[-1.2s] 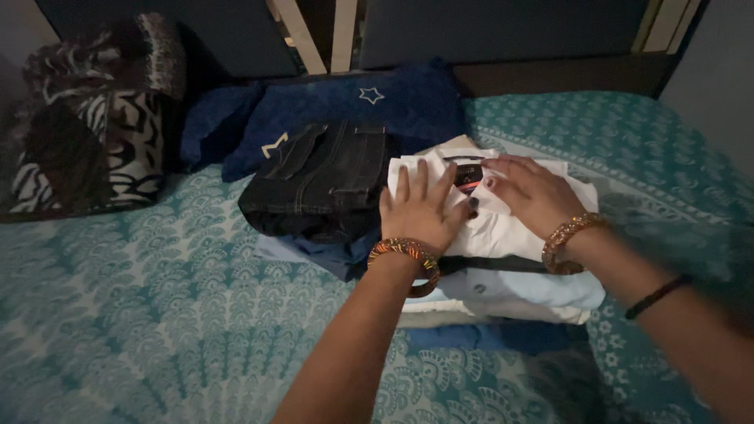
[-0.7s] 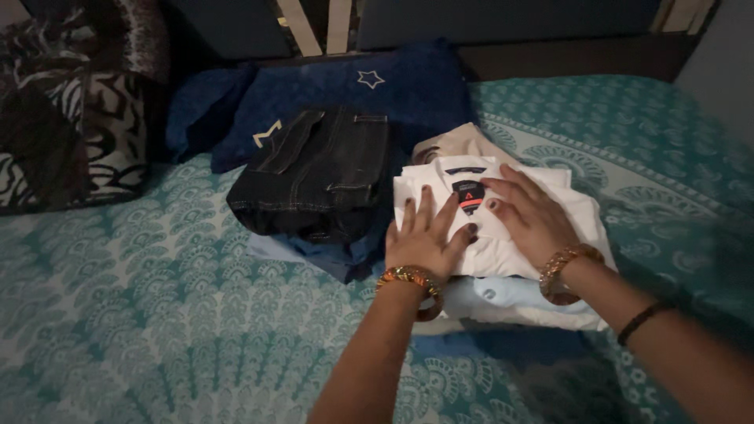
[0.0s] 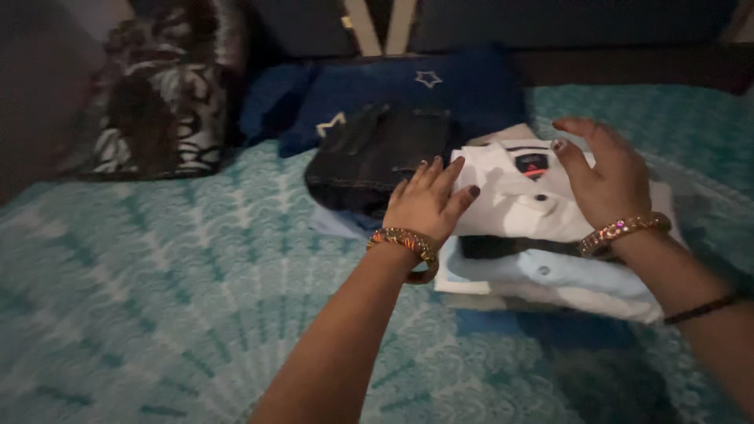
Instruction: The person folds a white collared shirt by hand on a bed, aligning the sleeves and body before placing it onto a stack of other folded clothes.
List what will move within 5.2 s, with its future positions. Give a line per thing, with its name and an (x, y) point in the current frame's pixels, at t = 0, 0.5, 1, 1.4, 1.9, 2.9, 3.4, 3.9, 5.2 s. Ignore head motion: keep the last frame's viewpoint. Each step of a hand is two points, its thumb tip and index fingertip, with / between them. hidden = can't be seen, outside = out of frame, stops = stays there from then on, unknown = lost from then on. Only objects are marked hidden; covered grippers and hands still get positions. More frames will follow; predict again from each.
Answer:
left hand: (474, 193)/(460, 159) (350, 253)/(332, 211) (227, 293)/(206, 244) (46, 382)/(25, 313) outside outside unknown
right hand: (559, 149)/(560, 127) (427, 184)/(428, 171) (351, 212)/(350, 203) (281, 248)/(281, 235) (131, 406)/(121, 374) outside outside outside outside

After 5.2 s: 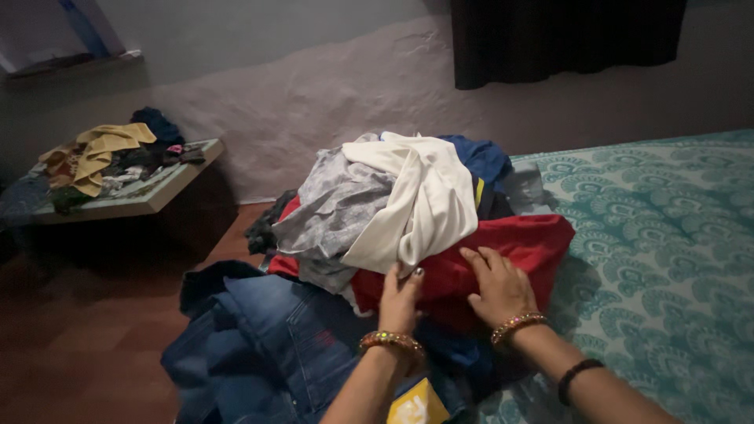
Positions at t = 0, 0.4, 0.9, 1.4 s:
red garment: (462, 269) (458, 265) (460, 296) (542, 276)
left hand: (416, 274)/(400, 260) (430, 272)/(406, 274) (410, 254)/(390, 290) (408, 178)/(377, 163)
right hand: (469, 296)/(462, 245) (483, 277)/(481, 266) (514, 316)/(497, 311) (710, 227)/(665, 215)

